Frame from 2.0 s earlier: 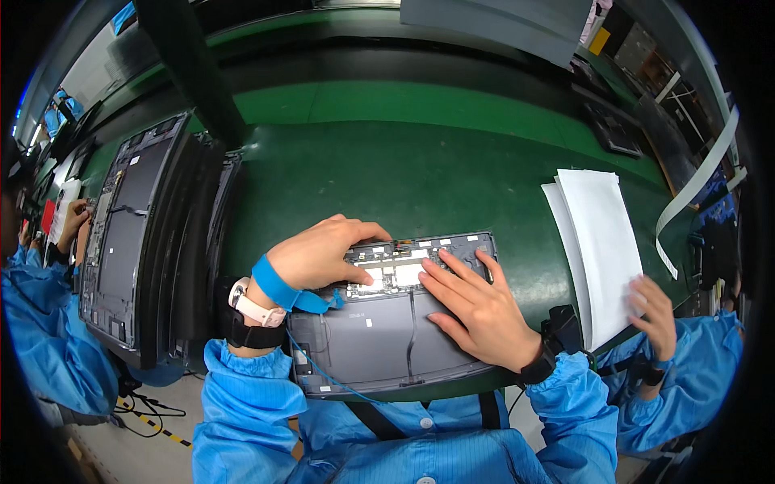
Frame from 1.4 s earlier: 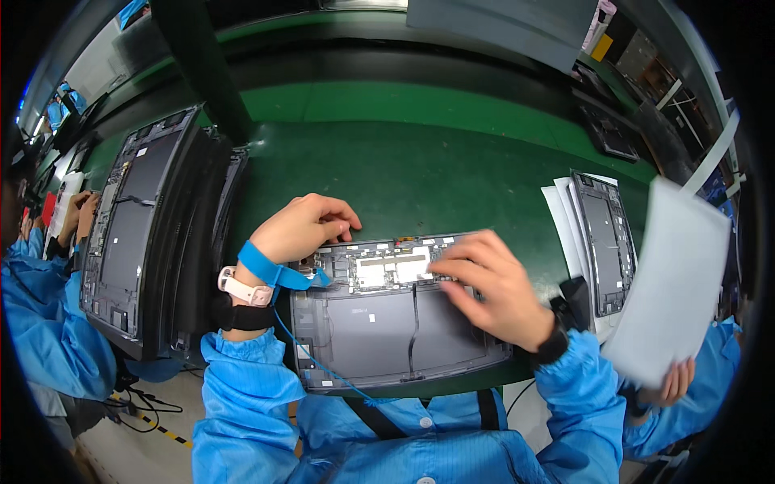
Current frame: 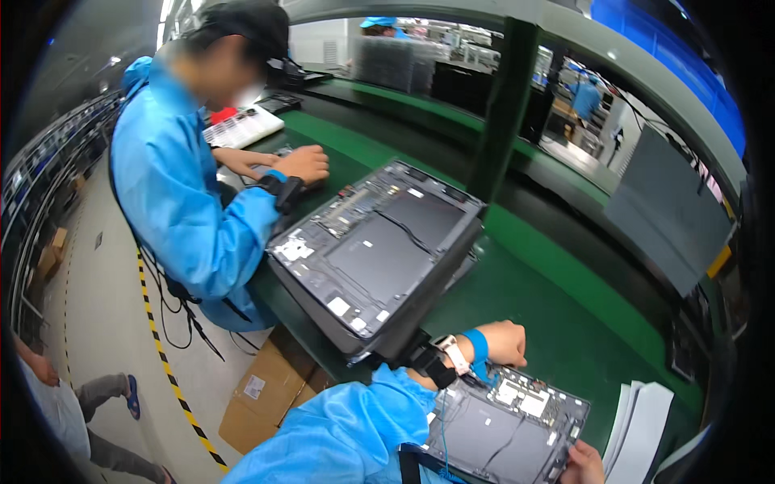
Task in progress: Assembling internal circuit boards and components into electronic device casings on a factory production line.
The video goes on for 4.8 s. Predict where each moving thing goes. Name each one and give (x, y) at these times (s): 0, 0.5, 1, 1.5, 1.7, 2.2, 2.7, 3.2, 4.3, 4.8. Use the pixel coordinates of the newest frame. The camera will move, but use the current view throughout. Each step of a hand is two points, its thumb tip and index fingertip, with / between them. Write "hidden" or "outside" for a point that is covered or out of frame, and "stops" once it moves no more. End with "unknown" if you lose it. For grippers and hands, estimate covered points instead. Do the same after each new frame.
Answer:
gray tablet casing with fitted circuit board: (506, 426) (579, 338) (553, 235) (548, 217) (548, 217) (548, 217) (548, 217) hidden hidden hidden
gray tablet casing: (684, 348) (684, 348) (684, 348) (684, 348) (680, 332) (677, 331) (668, 327) (663, 325) (498, 412) (513, 415)
left hand: (519, 361)/(508, 362) (506, 280)/(496, 257) (527, 338)/(527, 304) (516, 341)/(519, 310) (515, 341)/(517, 311) (514, 344)/(517, 319) (518, 335)/(521, 313) (520, 334)/(523, 312) (449, 349)/(443, 324) (509, 403)/(521, 379)
right hand: (571, 448)/(563, 436) (616, 385)/(607, 375) (567, 252)/(561, 248) (624, 282)/(629, 282) (650, 343)/(656, 338) (649, 348)/(649, 349) (631, 325)/(635, 325) (629, 322)/(644, 297) (574, 438)/(575, 426) (557, 443)/(558, 436)

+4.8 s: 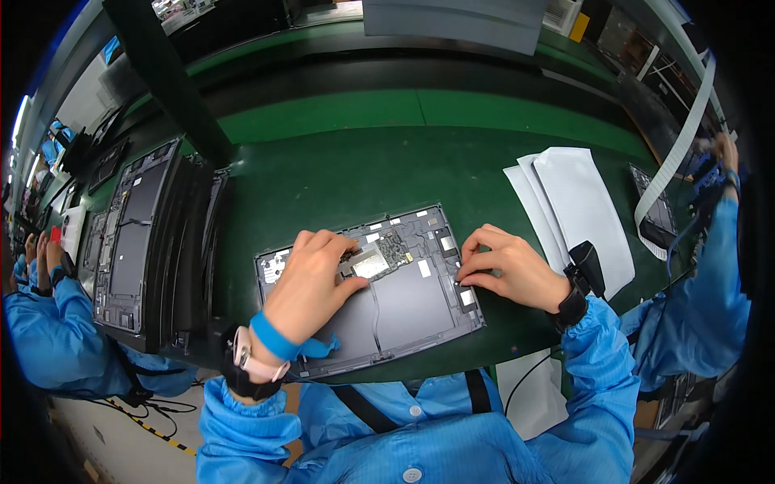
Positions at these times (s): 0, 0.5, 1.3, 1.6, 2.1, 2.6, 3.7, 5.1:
circuit board with metal shield: (367, 261) (367, 263) (375, 246) (380, 251) (385, 257) (385, 262) (386, 264) (379, 247)
left hand: (360, 281)/(353, 249) (371, 270)/(362, 245) (381, 242)/(366, 226) (384, 254)/(367, 234) (387, 261)/(375, 236) (380, 265)/(376, 235) (383, 264)/(379, 237) (381, 243)/(379, 218)
right hand: (469, 284)/(464, 275) (459, 269)/(454, 263) (432, 244)/(423, 238) (429, 248)/(426, 243) (428, 248)/(425, 243) (431, 252)/(430, 248) (428, 252)/(429, 246) (451, 393)/(443, 385)

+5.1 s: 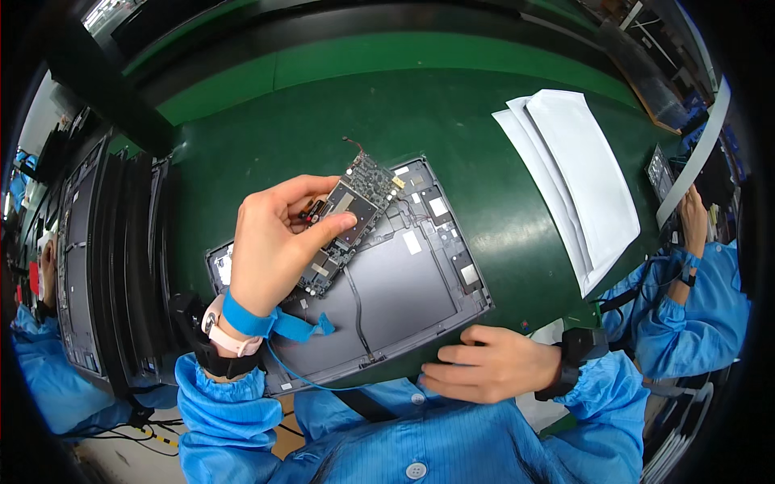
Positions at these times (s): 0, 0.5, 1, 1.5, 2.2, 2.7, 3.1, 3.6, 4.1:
circuit board with metal shield: (348, 223) (342, 232) (350, 236) (356, 236) (365, 243) (365, 241) (367, 241) (366, 241) (359, 237)
left hand: (349, 219)/(343, 187) (346, 231)/(347, 223) (362, 250)/(364, 243) (356, 245)/(357, 234) (350, 257)/(359, 241) (349, 255)/(360, 240) (351, 255)/(360, 240) (351, 258)/(361, 240) (356, 251)/(352, 195)
right hand: (455, 384)/(444, 376) (400, 301)/(398, 266) (381, 253)/(385, 240) (400, 239)/(395, 231) (411, 221)/(408, 219) (411, 221)/(408, 219) (413, 221)/(410, 219) (413, 224)/(410, 223) (409, 219)/(407, 218)

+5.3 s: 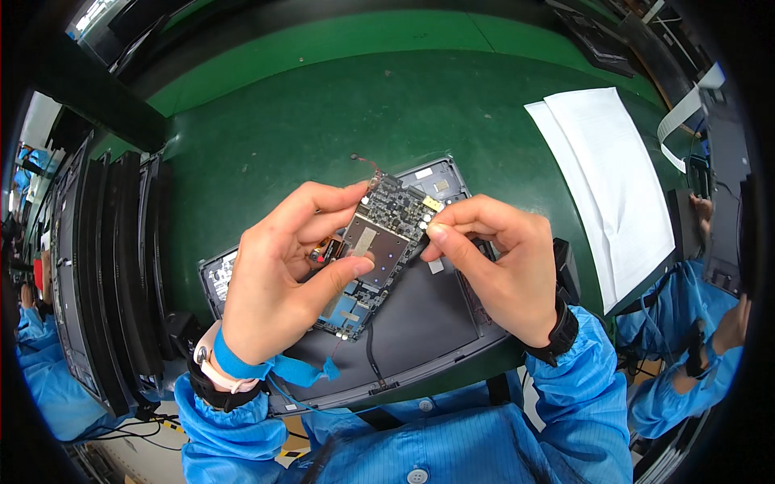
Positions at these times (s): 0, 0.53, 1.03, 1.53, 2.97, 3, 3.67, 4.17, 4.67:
gray tablet casing: (360, 294) (360, 294) (360, 294) (356, 298) (316, 321) (310, 326) (357, 301) (302, 1) (190, 53)
circuit board with metal shield: (375, 254) (370, 250) (356, 230) (369, 232) (345, 239) (346, 239) (183, 33) stops
left hand: (365, 264)/(360, 191) (363, 258)/(363, 186) (334, 236)/(356, 194) (347, 244)/(365, 201) (180, 160)/(176, 137) (182, 160)/(178, 136) (181, 167)/(177, 145) (223, 157)/(214, 141) (275, 178)/(266, 161)
right hand: (436, 229)/(434, 227) (431, 237)/(430, 229) (425, 256)/(416, 243) (403, 345)/(400, 329) (318, 298)/(284, 267) (321, 293)/(290, 260) (495, 243)/(473, 243) outside (262, 26)/(279, 28)

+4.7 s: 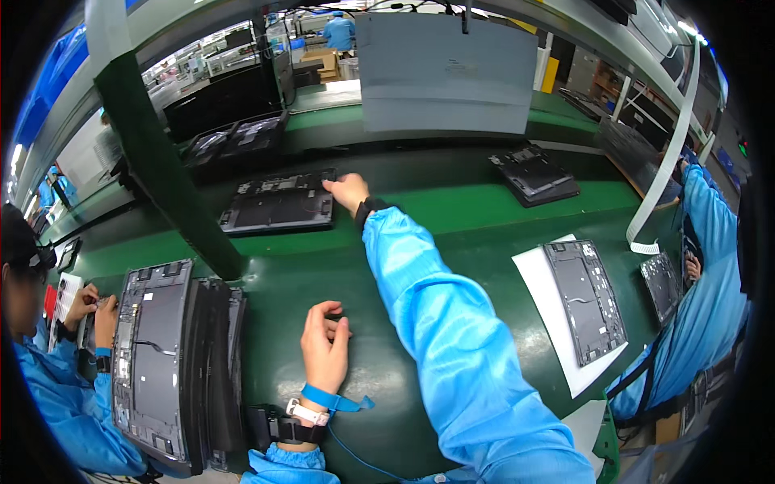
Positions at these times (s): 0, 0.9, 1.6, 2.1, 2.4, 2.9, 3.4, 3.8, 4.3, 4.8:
stacked gray tablet casings: (534, 174) (524, 186) (416, 359) (410, 403) (415, 401) stops
circuit board with metal shield: hidden hidden (421, 358) (421, 358) (421, 358) (431, 355) (425, 370) (417, 357) (435, 387) (441, 380)
left hand: (344, 321)/(337, 307) (352, 320)/(344, 300) (317, 350)/(310, 319) (305, 389)/(293, 353) (344, 386)/(338, 363) (426, 373)/(433, 340) (419, 389)/(426, 354) (418, 361)/(410, 345) (442, 380)/(435, 352) (450, 380)/(449, 373)
right hand: (323, 181)/(335, 184) (512, 205)/(516, 190) (401, 459)/(385, 439) (494, 389)/(487, 382) (488, 389)/(485, 384) (479, 353)/(473, 348) (480, 363)/(472, 359) (473, 376)/(467, 366) stops

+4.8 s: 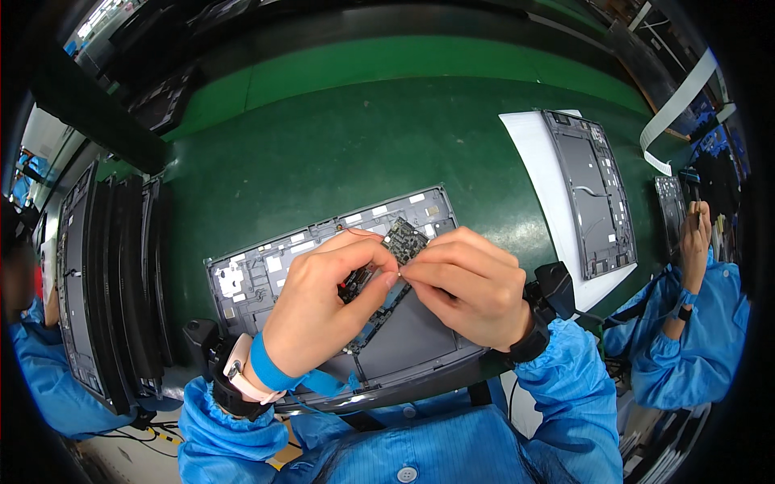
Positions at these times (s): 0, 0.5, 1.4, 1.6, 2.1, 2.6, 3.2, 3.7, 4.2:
left hand: (390, 280)/(389, 270) (373, 278)/(381, 261) (374, 283)/(380, 262) (373, 282)/(379, 260) (374, 282)/(377, 257) (372, 291)/(376, 261) (366, 287)/(362, 223) (366, 288)/(362, 218) (372, 285)/(374, 212)
right hand: (419, 278)/(414, 268) (425, 272)/(426, 260) (435, 257)/(439, 248) (435, 258)/(439, 249) (437, 256)/(441, 247) (436, 259)/(440, 250) (437, 261)/(442, 251) (436, 259)/(442, 248) (434, 256)/(440, 242)

